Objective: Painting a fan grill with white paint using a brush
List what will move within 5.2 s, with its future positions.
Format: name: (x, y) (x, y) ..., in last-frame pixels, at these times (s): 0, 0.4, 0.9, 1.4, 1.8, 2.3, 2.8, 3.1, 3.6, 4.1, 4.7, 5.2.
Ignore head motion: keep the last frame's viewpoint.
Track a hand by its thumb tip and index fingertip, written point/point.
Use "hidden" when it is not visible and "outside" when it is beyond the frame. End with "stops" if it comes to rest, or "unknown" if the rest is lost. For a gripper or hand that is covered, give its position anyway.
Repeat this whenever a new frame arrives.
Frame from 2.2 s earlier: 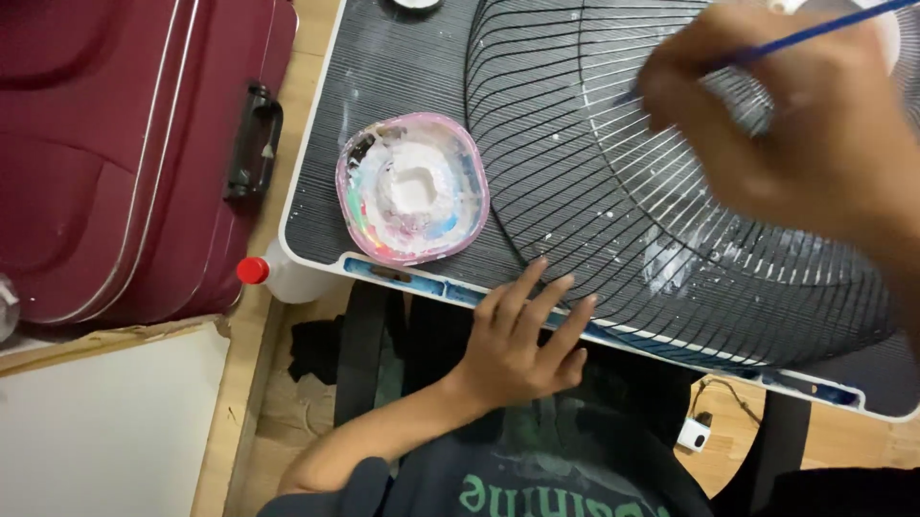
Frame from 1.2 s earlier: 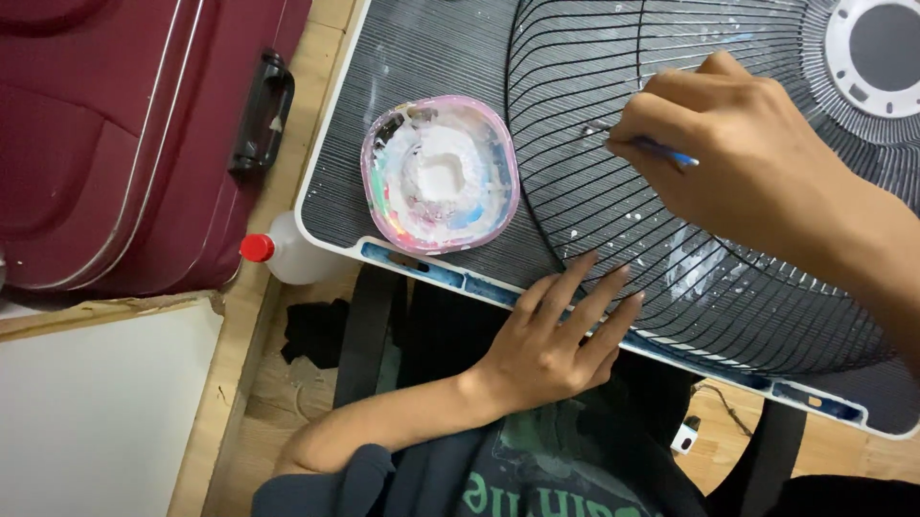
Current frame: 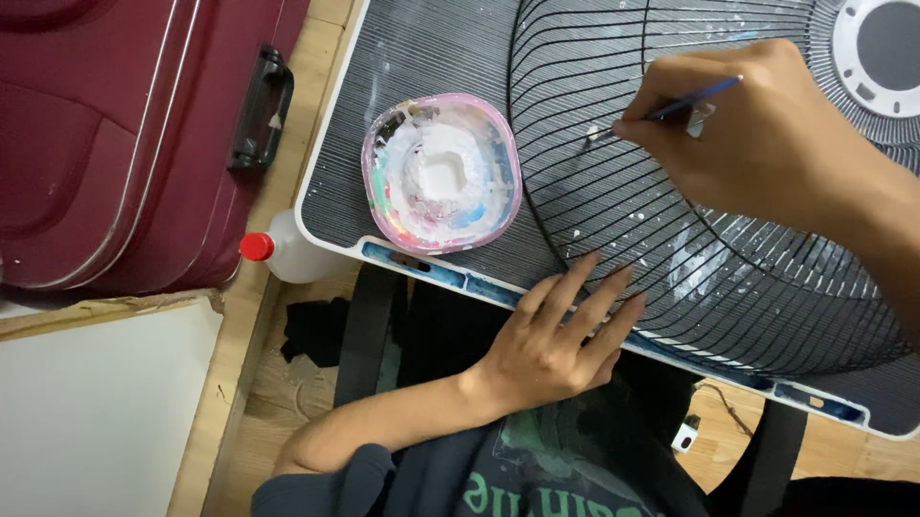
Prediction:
blue-handled paintbrush: (667, 109) (697, 99) (784, 88) (835, 139) (856, 279) (825, 244) (821, 229) (811, 220) (801, 205) (815, 215) (837, 210) (841, 222)
left hand: (619, 337)/(640, 298) (621, 342)/(642, 297) (625, 345)/(645, 296) (626, 347)/(646, 297) (629, 349)/(647, 298) (625, 343)/(648, 301) (616, 336)/(648, 301) (608, 332)/(647, 304) (601, 331)/(646, 308) (596, 327)/(645, 307) stops
right hand: (620, 126)/(639, 126) (647, 118)/(666, 111) (710, 93)/(735, 105) (820, 144)/(809, 158) (812, 272)/(810, 254) (753, 208)/(762, 212) (754, 194)/(757, 204) (746, 183)/(748, 192) (726, 175)/(751, 184) (750, 185)/(770, 197) (769, 191)/(784, 200) (779, 203)/(787, 211)

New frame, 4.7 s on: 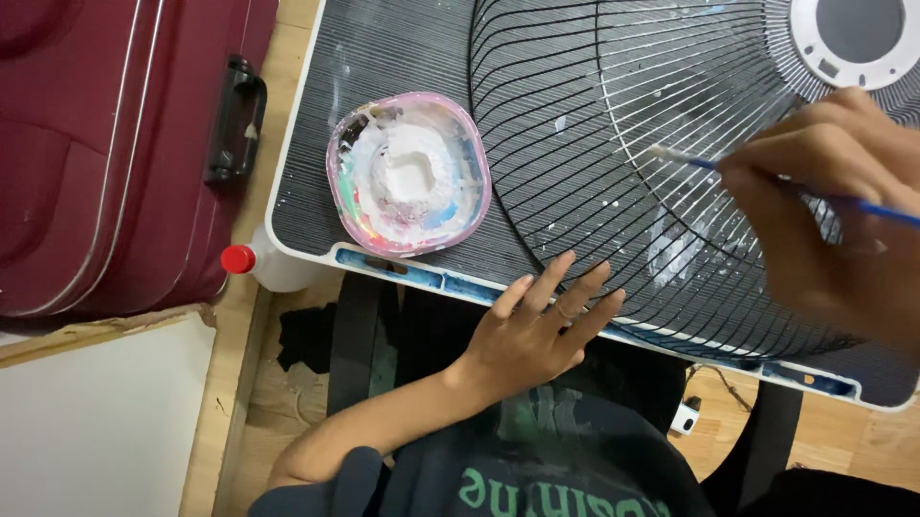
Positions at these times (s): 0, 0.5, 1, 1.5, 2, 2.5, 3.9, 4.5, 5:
blue-handled paintbrush: (793, 187) (800, 198) (778, 238) (777, 228) (789, 197) (778, 164) (779, 202) (778, 225) (783, 246)
right hand: (726, 172)/(742, 180) (738, 183)/(746, 190) (709, 210)/(718, 213) (704, 190)/(712, 199) (706, 164)/(715, 178) (683, 146)/(705, 148) (696, 170)/(713, 182) (704, 200)/(723, 206) (712, 223)/(729, 231)

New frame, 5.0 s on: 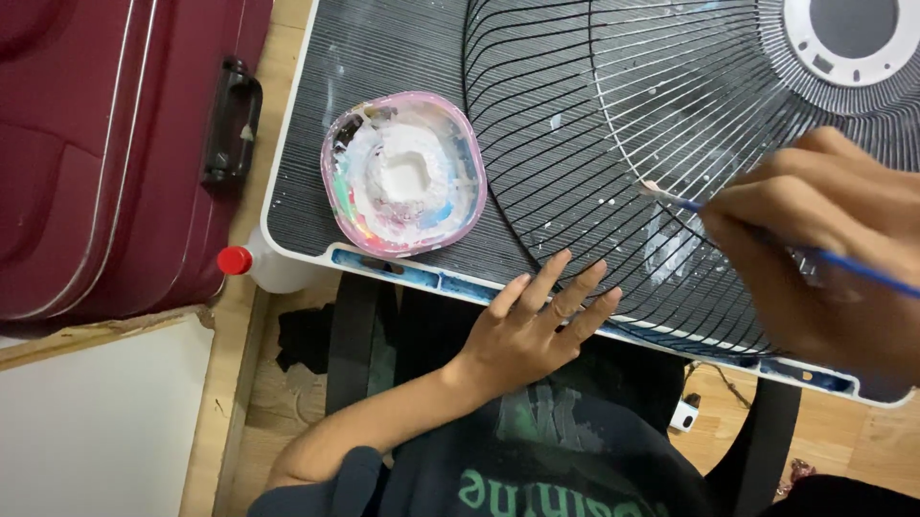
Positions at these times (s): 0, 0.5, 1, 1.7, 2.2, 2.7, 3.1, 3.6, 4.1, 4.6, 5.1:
blue-handled paintbrush: (779, 240) (779, 238) (782, 272) (776, 300) (775, 293) (765, 302) (791, 306) (789, 316) (810, 328) (801, 342) (812, 341)
right hand: (707, 217)/(725, 225) (706, 221)/(713, 225) (714, 247)/(711, 236) (709, 266)/(709, 261) (716, 263)/(710, 254) (715, 271)/(707, 262) (727, 268)/(723, 264) (734, 287)/(732, 278) (737, 291)/(738, 281) (738, 310)/(737, 295) (750, 320)/(743, 293)

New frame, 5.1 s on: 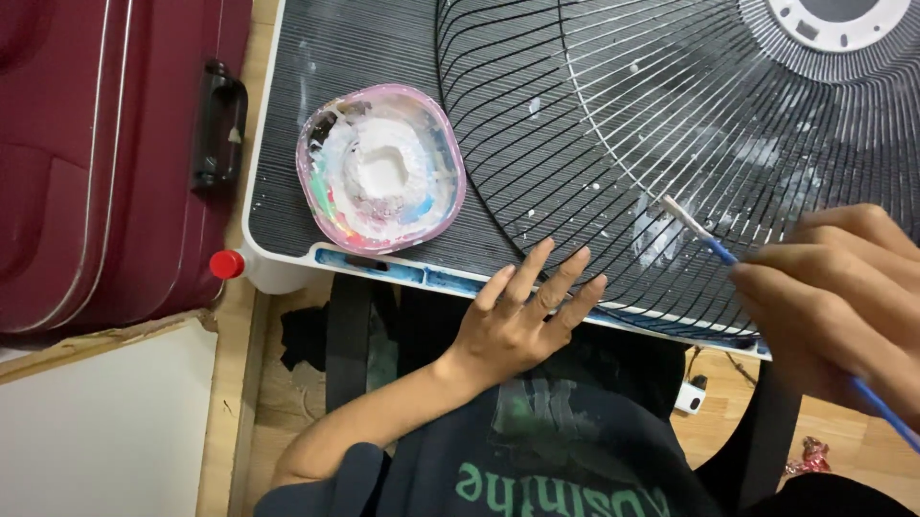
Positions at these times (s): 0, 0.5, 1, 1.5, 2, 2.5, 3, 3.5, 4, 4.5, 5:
blue-handled paintbrush: (795, 322) (819, 288) (815, 246) (829, 243) (825, 235) (802, 220) (805, 204) (815, 191) (810, 174) (807, 161) (775, 116)
left hand: (570, 302)/(602, 279) (579, 310)/(600, 278) (582, 313)/(601, 279) (584, 312)/(602, 279) (586, 315)/(601, 278) (585, 310)/(603, 277) (582, 308)/(603, 277) (586, 310)/(603, 277) stops
right hand: (732, 303)/(724, 275) (756, 265)/(757, 254) (766, 232)/(759, 233) (766, 222)/(769, 220) (762, 215)/(764, 212) (736, 195)/(740, 195) (723, 184)/(732, 182) (730, 170)/(735, 173) (731, 154)/(739, 152) (743, 138)/(745, 139) (702, 89)/(714, 98)

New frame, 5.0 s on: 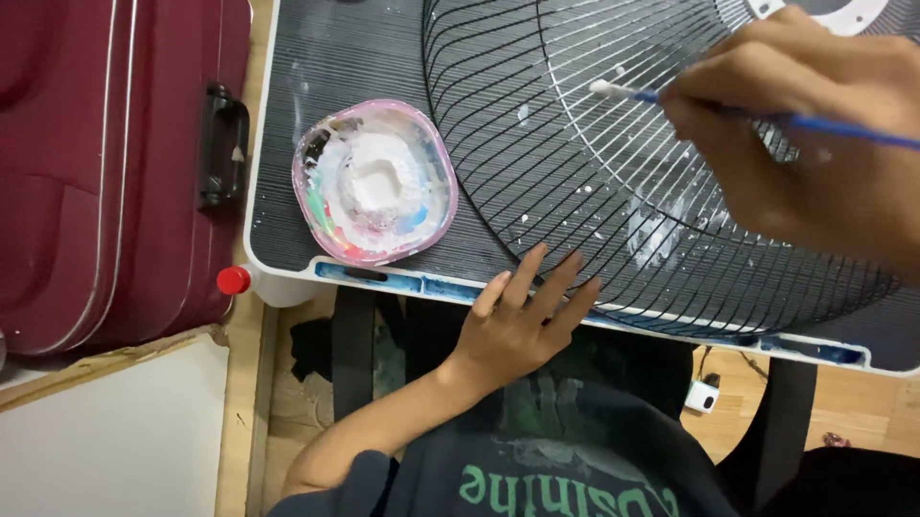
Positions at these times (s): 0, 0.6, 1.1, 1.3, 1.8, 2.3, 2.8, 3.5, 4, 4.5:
blue-handled paintbrush: (755, 116) (778, 104) (776, 74) (790, 38) (760, 55) (764, 60) (757, 69) (755, 34) (702, 84) (718, 50)
left hand: (588, 308)/(600, 279) (570, 298)/(599, 282) (580, 313)/(600, 282) (579, 306)/(600, 280) (576, 306)/(600, 281) stops
right hand: (681, 92)/(694, 101) (700, 90)/(706, 86) (693, 62)/(699, 68) (704, 30)/(699, 57) (681, 52)/(687, 68) (689, 56)/(698, 60) (676, 68)/(691, 78) (683, 22)/(676, 63) (629, 77)/(641, 80) (634, 43)/(644, 73)

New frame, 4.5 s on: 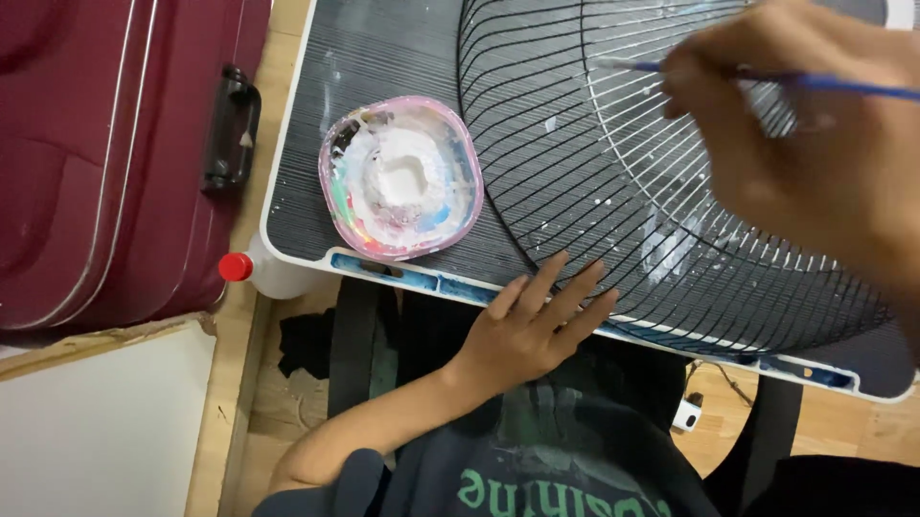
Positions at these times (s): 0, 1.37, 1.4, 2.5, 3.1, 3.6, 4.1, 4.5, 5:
blue-handled paintbrush: (759, 76) (761, 56) (750, 63) (830, 12) (837, 15) (847, 30) (870, 76) (870, 103) (877, 114)
left hand: (584, 310)/(617, 292) (578, 308)/(616, 293) (581, 310)/(616, 293) (592, 316)/(617, 290) (590, 317)/(617, 290) (570, 305)/(616, 290) (568, 301)/(616, 289) (582, 311)/(615, 290) (569, 303)/(616, 290)
right hand: (678, 63)/(685, 92) (682, 42)/(693, 63) (677, 51)/(692, 69) (761, 10)/(746, 45) (793, 10)/(769, 52) (826, 37)/(807, 92) (820, 63)/(805, 108) (820, 76)/(816, 103) (839, 89)/(823, 117)

